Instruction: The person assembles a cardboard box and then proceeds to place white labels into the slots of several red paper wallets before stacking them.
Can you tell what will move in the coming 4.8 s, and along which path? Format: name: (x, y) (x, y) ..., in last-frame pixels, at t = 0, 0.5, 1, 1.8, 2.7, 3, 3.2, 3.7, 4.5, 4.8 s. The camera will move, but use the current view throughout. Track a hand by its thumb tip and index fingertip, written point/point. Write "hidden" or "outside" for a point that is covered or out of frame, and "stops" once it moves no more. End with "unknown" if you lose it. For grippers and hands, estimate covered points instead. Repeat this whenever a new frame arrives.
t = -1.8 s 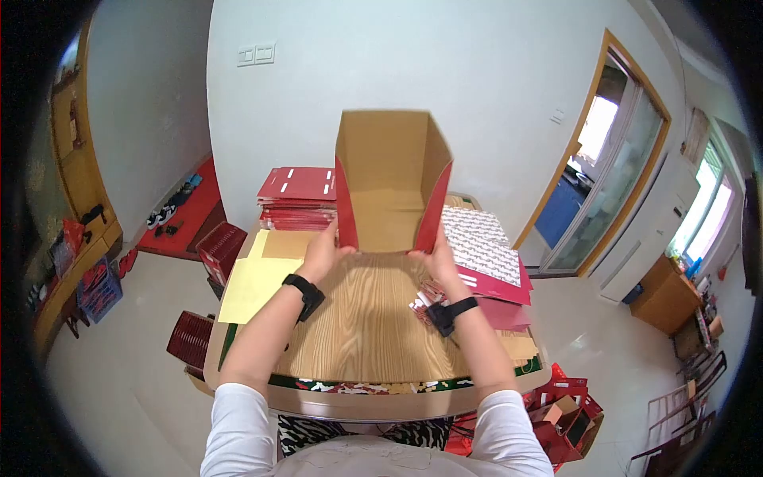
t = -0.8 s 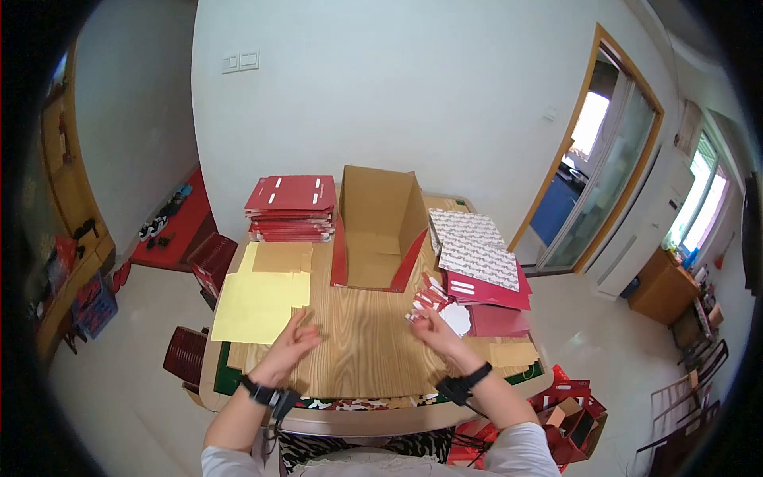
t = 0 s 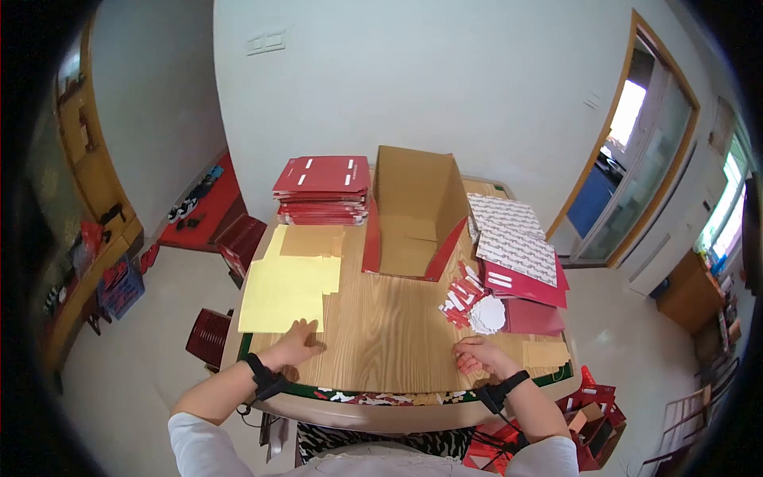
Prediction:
left hand: (323, 351)/(313, 322) (319, 378)/(317, 345) (352, 359)/(354, 327) (375, 319)/(382, 302) (332, 205)/(330, 185) (323, 196)/(326, 187) (324, 190)/(326, 183) (331, 188)/(329, 191) (328, 183)/(329, 181) (332, 196)/(335, 186)
right hand: (457, 347)/(454, 352) (456, 347)/(454, 354) (456, 348)/(453, 354) (461, 355)/(469, 368) stops

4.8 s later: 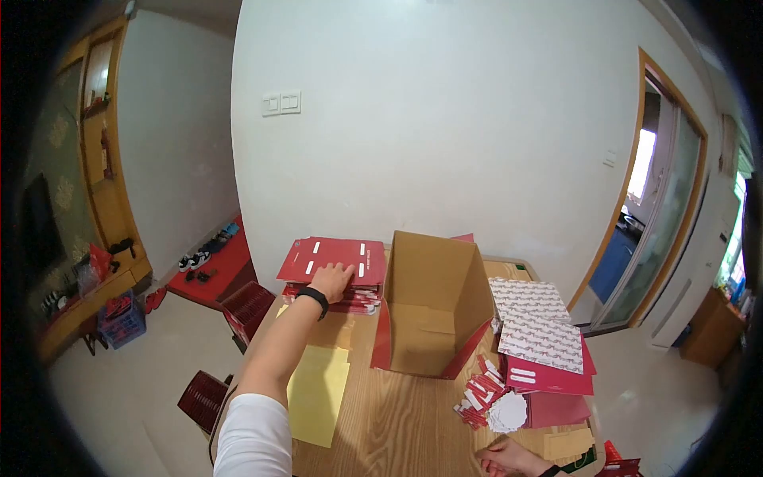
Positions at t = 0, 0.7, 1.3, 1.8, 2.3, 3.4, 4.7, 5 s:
bundle of red paper wallets: (333, 261) (321, 246) (328, 256) (330, 257) (331, 257) (331, 256) (319, 217) (289, 217)
left hand: (341, 283)/(346, 272) (325, 245)/(326, 245) (336, 274)/(339, 266) (345, 283)/(345, 270) (352, 273)/(349, 275) (342, 277)/(346, 267) (309, 228)/(303, 212) (277, 217)/(264, 209)

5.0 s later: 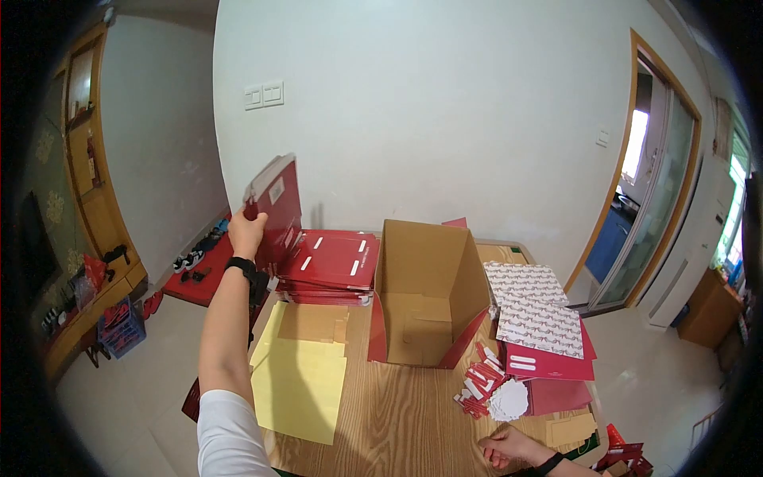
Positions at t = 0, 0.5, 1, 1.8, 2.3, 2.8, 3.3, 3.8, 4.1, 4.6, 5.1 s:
bundle of red paper wallets: (275, 212) (233, 254) (221, 296) (398, 460) (412, 469) (417, 467) (409, 465) (403, 464) (383, 473) (377, 468) (384, 475)
left hand: (263, 213)/(250, 205) (205, 249)/(200, 253) (172, 300)/(173, 292) outside/(325, 438) outside/(362, 463) outside/(371, 468) outside (337, 475)/(329, 451) (335, 474)/(328, 445) outside/(315, 453) outside/(329, 455)
right hand: (481, 444)/(487, 456) (481, 444)/(488, 457) (466, 452)/(473, 457) (443, 470)/(450, 443) (444, 475)/(453, 448) (468, 471)/(476, 444) (491, 465)/(489, 441) (520, 438)/(535, 405) (439, 476)/(432, 440) (448, 472)/(447, 444) (437, 474)/(439, 439)

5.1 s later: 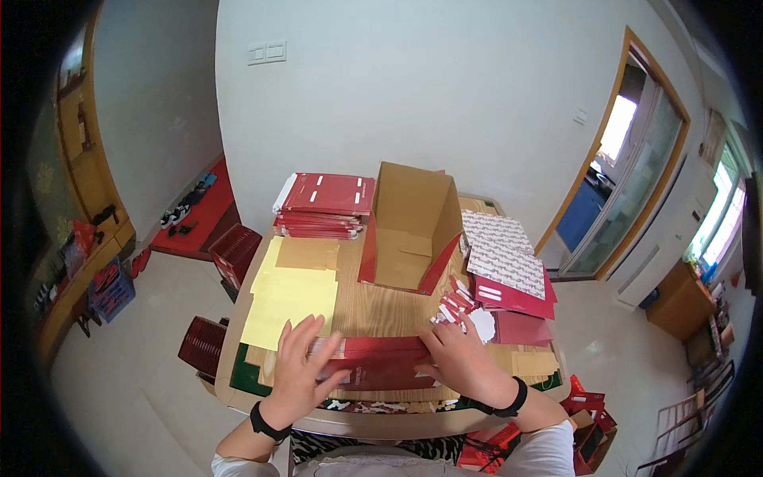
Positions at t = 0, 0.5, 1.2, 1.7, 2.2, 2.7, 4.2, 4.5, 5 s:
bundle of red paper wallets: (379, 361) (383, 361) (389, 359) (389, 353) (388, 353) (421, 280) (393, 361) (393, 362) (376, 367)
left hand: (344, 374)/(338, 333) (352, 377)/(365, 357) (369, 380)/(379, 356) (370, 386)/(380, 364) (365, 384)/(382, 369) (363, 383)/(381, 371) (352, 372)/(341, 350) (350, 377)/(340, 354) (340, 371)/(312, 329)
right hand: (421, 368)/(422, 331) (420, 368)/(416, 327) (425, 340)/(422, 332) (426, 333)/(421, 320) (428, 336)/(422, 320) (477, 284)/(476, 267) (438, 368)/(447, 340) (452, 363)/(467, 322) (419, 370)/(411, 345)

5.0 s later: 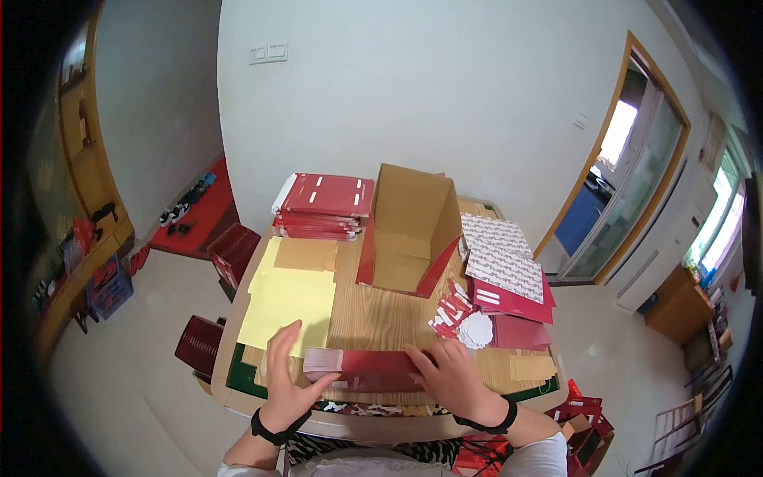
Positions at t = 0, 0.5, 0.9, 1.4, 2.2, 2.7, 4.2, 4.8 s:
bundle of red paper wallets: (373, 370) (386, 367) stops
left hand: (337, 373)/(309, 331) (363, 386)/(373, 364) (361, 390)/(373, 372) stops
right hand: (416, 373)/(408, 348) (415, 371)/(411, 343) (415, 372)/(412, 337) stops

